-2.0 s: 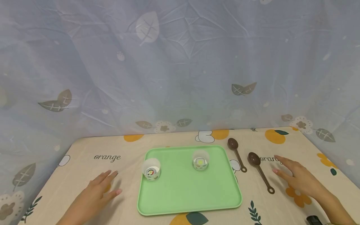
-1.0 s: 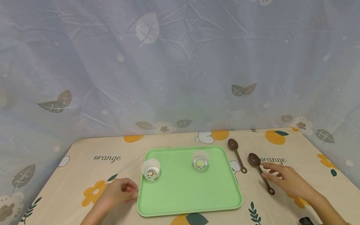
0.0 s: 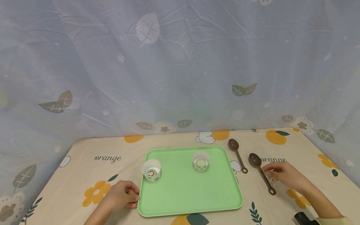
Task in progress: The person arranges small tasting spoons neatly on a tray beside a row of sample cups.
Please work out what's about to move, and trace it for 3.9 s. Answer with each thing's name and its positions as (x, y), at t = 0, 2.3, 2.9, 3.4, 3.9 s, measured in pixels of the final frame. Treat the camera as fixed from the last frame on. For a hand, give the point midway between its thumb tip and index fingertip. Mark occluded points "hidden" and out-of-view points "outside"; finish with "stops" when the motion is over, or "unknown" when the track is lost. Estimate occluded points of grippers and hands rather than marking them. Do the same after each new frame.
brown plastic spoon: (262, 172) (259, 168) (253, 164) (245, 162) (236, 162)
right hand: (255, 170) (253, 169) (247, 164) (238, 161) (230, 161)

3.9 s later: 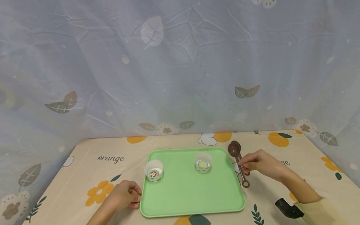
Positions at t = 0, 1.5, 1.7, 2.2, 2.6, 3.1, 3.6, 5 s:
brown plastic spoon: (238, 163) (213, 166) (209, 167) (204, 167) (199, 167) (193, 168) (186, 171) (179, 176)
right hand: (232, 162) (208, 165) (205, 166) (201, 166) (195, 167) (188, 167) (182, 170) (175, 176)

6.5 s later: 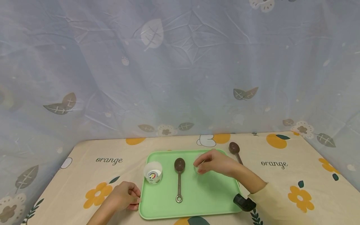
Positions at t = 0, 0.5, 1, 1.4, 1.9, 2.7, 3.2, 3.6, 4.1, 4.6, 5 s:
right hand: (190, 164) (205, 157) (219, 151) (228, 147) (232, 147) (234, 155) stops

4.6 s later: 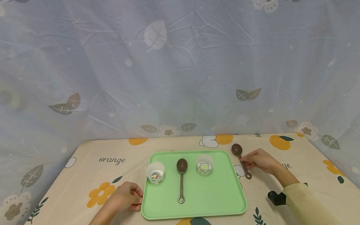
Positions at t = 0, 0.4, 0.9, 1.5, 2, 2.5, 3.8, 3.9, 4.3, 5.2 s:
brown plastic spoon: (242, 160) (242, 161) (243, 160) (244, 159) (242, 160) (238, 162) (228, 174) (227, 174) (226, 175) (225, 177)
right hand: (235, 158) (236, 158) (237, 158) (237, 156) (235, 157) (232, 161) (222, 171) (221, 172) (220, 172) (219, 174)

